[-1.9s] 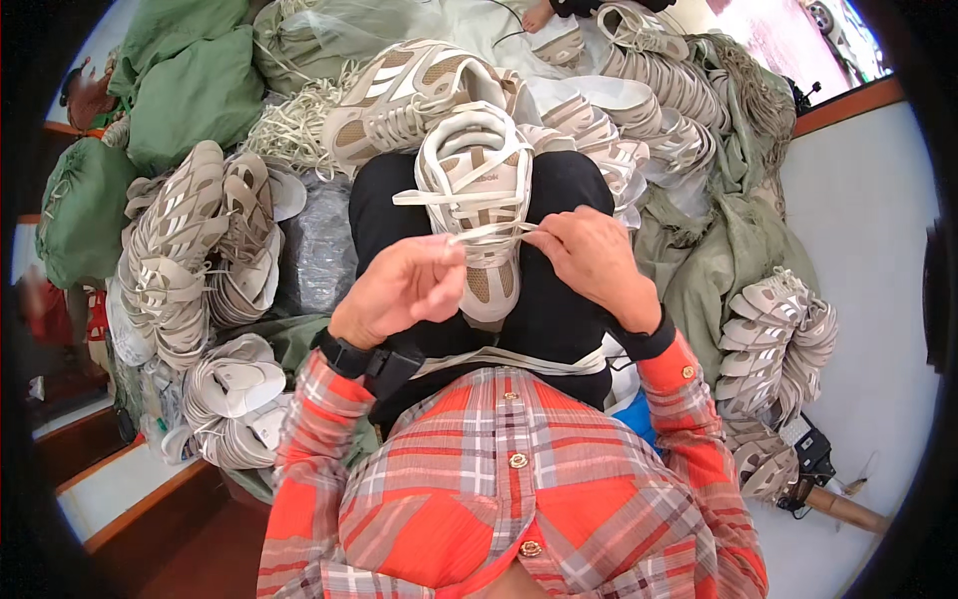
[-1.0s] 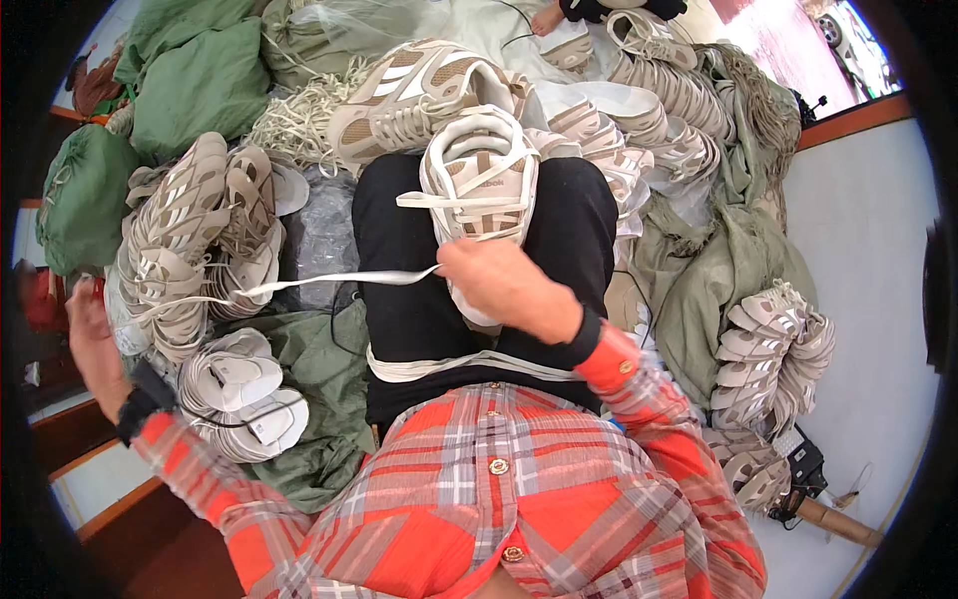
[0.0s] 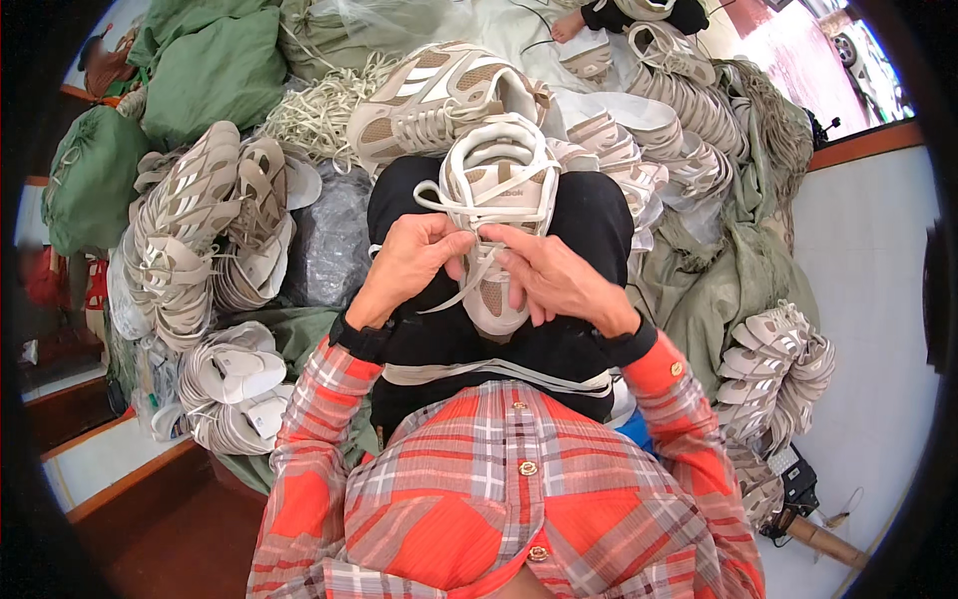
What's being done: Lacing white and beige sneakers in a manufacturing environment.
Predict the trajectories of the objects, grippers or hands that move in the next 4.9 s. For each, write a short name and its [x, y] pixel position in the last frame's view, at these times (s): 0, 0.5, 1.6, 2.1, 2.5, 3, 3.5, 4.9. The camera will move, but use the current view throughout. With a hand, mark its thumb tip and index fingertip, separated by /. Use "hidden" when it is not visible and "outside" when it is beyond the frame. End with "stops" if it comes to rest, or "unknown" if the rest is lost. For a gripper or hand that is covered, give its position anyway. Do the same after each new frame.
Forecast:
white flat shoelace: [482, 255] [485, 235] [560, 239] [686, 282] [612, 264] [489, 240] [487, 250] [506, 235]
left hand: [471, 238]/[465, 252] [477, 252]/[464, 256] [474, 263]/[490, 220] [643, 289]/[643, 290] unknown
right hand: [503, 259]/[483, 231] [498, 245]/[503, 236] [876, 302]/[879, 298] [924, 313]/[928, 298] [736, 184]/[727, 169] [518, 214]/[526, 207] [505, 266]/[502, 245] [532, 229]/[536, 221]

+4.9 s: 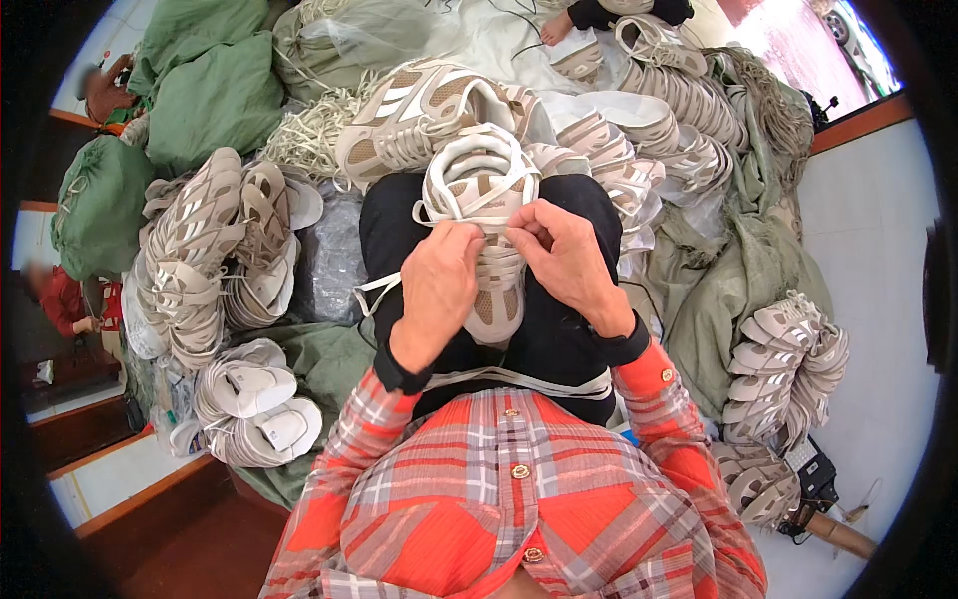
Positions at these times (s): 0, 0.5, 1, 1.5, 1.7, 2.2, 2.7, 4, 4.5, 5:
white flat shoelace: [491, 244] [493, 248] [490, 246] [502, 245] [492, 242] [523, 241] [502, 260] [504, 249] stops
left hand: [475, 245]/[473, 236] [478, 240]/[470, 210] [480, 238]/[470, 208] [498, 363]/[491, 356] [471, 378]/[459, 369] [471, 279]/[476, 240] [555, 336]/[562, 313] [498, 224]/[511, 219] [507, 219]/[511, 216] [463, 239]/[459, 228]
right hand: [516, 236]/[519, 228] [506, 248]/[517, 230] [500, 242]/[517, 227] [705, 267]/[713, 263] [600, 243]/[606, 233] [769, 279]/[769, 278] [655, 234]/[651, 224] [543, 239]/[545, 238] [540, 238]/[540, 235] [517, 258]/[536, 255]

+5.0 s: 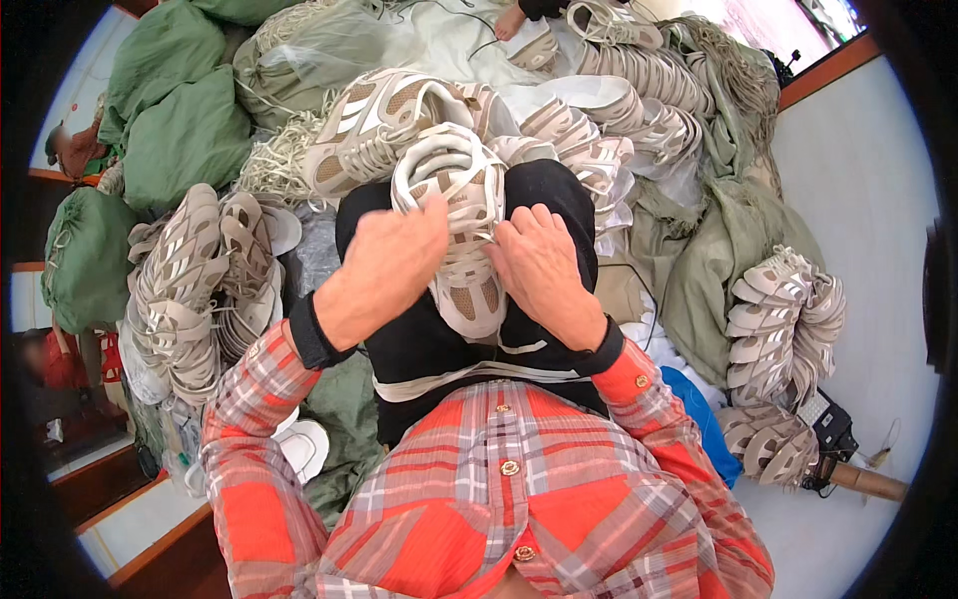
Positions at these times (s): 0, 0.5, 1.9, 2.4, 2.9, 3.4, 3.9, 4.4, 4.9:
white flat shoelace: [470, 243] [434, 226] [436, 242] [435, 244] [422, 225] [438, 234] [447, 216] [502, 219] [578, 266]
left hand: [436, 240]/[429, 230] [115, 293]/[117, 301] [413, 241]/[407, 247] [418, 228]/[424, 251] [354, 267]/[374, 284] [373, 276]/[390, 263] [358, 248]/[369, 226] [421, 263]/[425, 243] [535, 282]/[532, 279]
right hand: [491, 252]/[510, 246] [517, 270]/[520, 259] [448, 242]/[437, 218] [446, 229]/[431, 221] [511, 157]/[510, 157] [640, 84]/[621, 95] [734, 71]/[721, 56] [847, 190]/[841, 187] [721, 165]/[717, 162]

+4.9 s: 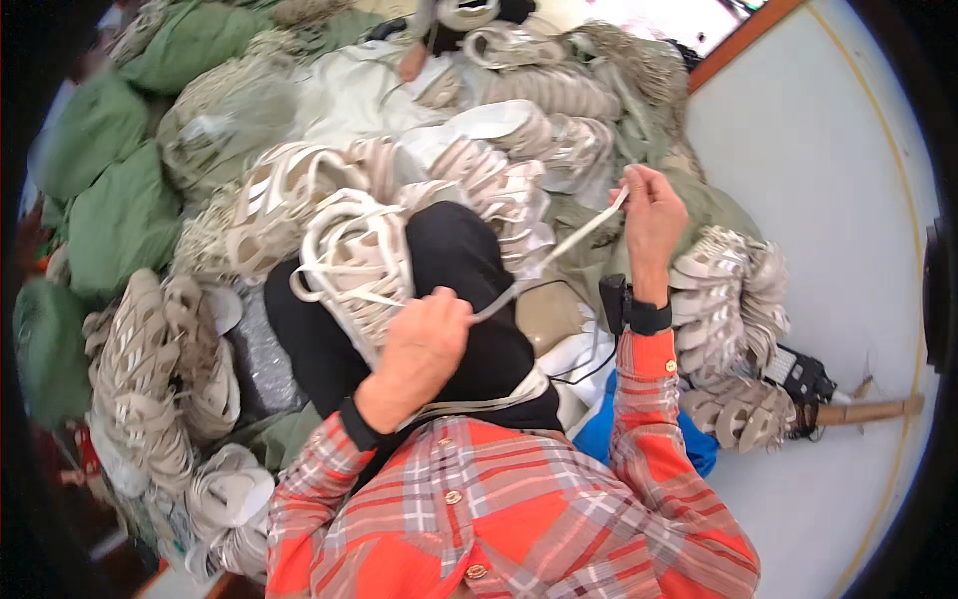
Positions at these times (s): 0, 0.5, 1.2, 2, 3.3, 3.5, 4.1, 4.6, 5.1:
white and beige sneaker upper: [364, 279] [378, 284] [380, 284] [360, 295] [378, 283] [383, 283] [378, 285] [372, 287] [351, 314]
white flat shoelace: [501, 301] [407, 286] [403, 281] [365, 292] [405, 278] [404, 277] [409, 286] [396, 283] [376, 291]
left hand: [462, 324]/[459, 322] [379, 283]/[372, 270] [390, 256]/[388, 248] [195, 275]/[208, 281] [377, 275]/[375, 260] [376, 266]/[372, 262] [380, 261]/[368, 270] [354, 230]/[336, 241] [335, 266]/[338, 261]
right hand: [630, 174]/[626, 171] [427, 260]/[425, 257] [421, 263]/[410, 242] [421, 306]/[433, 295] [432, 268]/[427, 250] [427, 261]/[417, 240] [436, 254]/[442, 267] [411, 294]/[402, 281] [353, 251]/[353, 241]

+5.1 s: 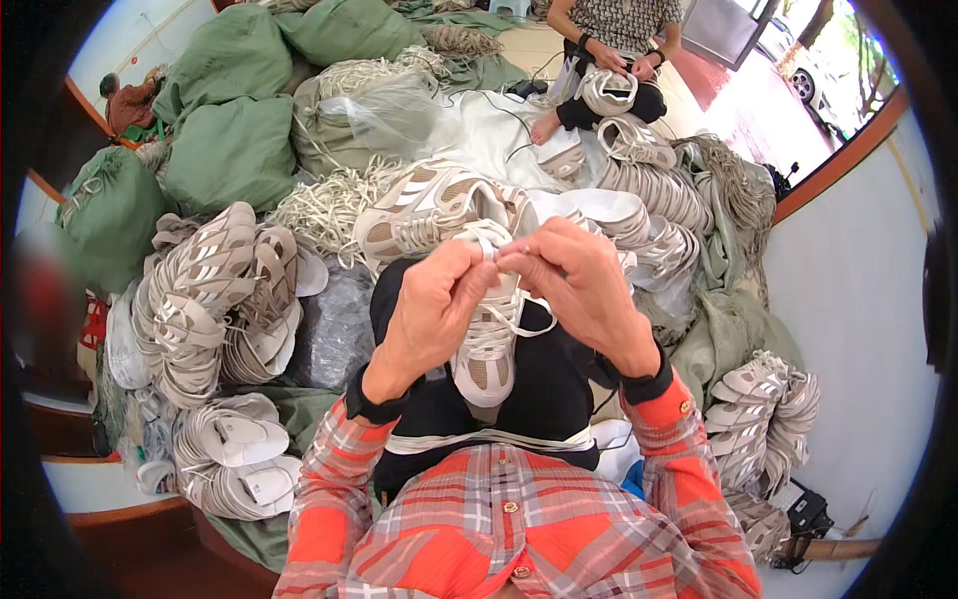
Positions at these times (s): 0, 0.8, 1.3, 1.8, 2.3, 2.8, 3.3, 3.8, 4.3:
white and beige sneaker upper: [485, 314] [479, 311] [482, 319] [553, 271] [562, 227] [527, 213] [543, 211] stops
white and beige sneaker upper: hidden hidden hidden [483, 359] [477, 323] [468, 327] [476, 325] [474, 325] [481, 320]
left hand: [490, 272]/[488, 270] [459, 257]/[453, 251] [460, 258]/[446, 273] [539, 217]/[545, 226] [471, 272]/[476, 253] [457, 288]/[472, 277] [441, 260]/[437, 247] [464, 301]/[458, 297] [475, 281]/[474, 277]
right hand: [511, 266]/[511, 259] [496, 249]/[507, 253] [509, 257]/[486, 238] [524, 244]/[516, 175] [578, 175]/[549, 160] [574, 207]/[560, 182] [504, 347]/[500, 337] [493, 296]/[496, 293] [509, 272]/[509, 268]

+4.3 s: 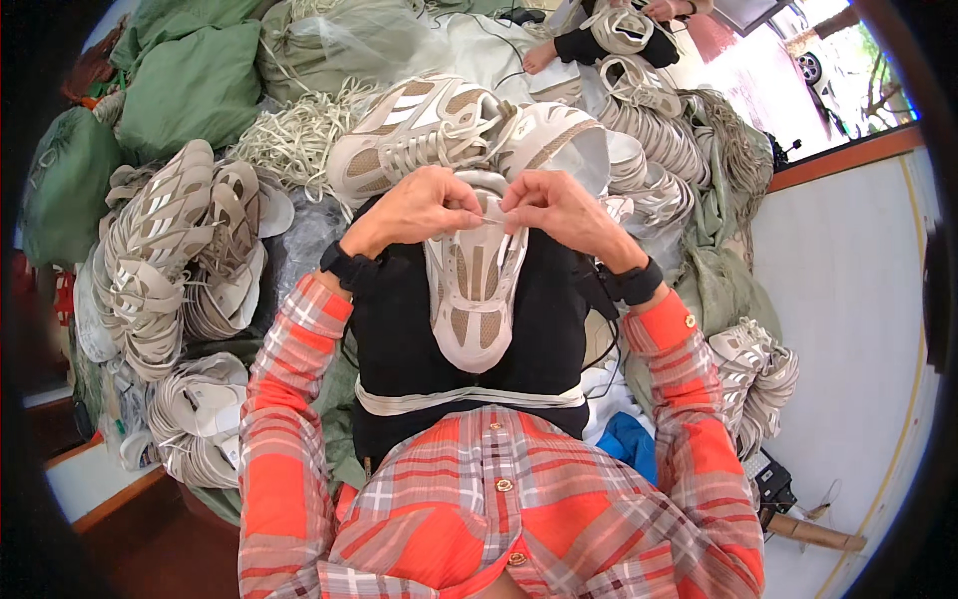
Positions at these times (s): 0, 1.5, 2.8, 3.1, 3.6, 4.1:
white flat shoelace: hidden hidden [516, 392] [526, 368] [447, 295] [473, 348]
left hand: [470, 226]/[468, 221] [431, 193]/[425, 163] [480, 397]/[476, 390] [504, 368]/[498, 370] [119, 303]/[125, 290] [207, 374]/[200, 379]
right hand: [512, 217]/[511, 213] [519, 212]/[523, 182] [548, 400]/[551, 393] [550, 367]/[556, 364] [640, 303]/[642, 304] [668, 296]/[662, 284]

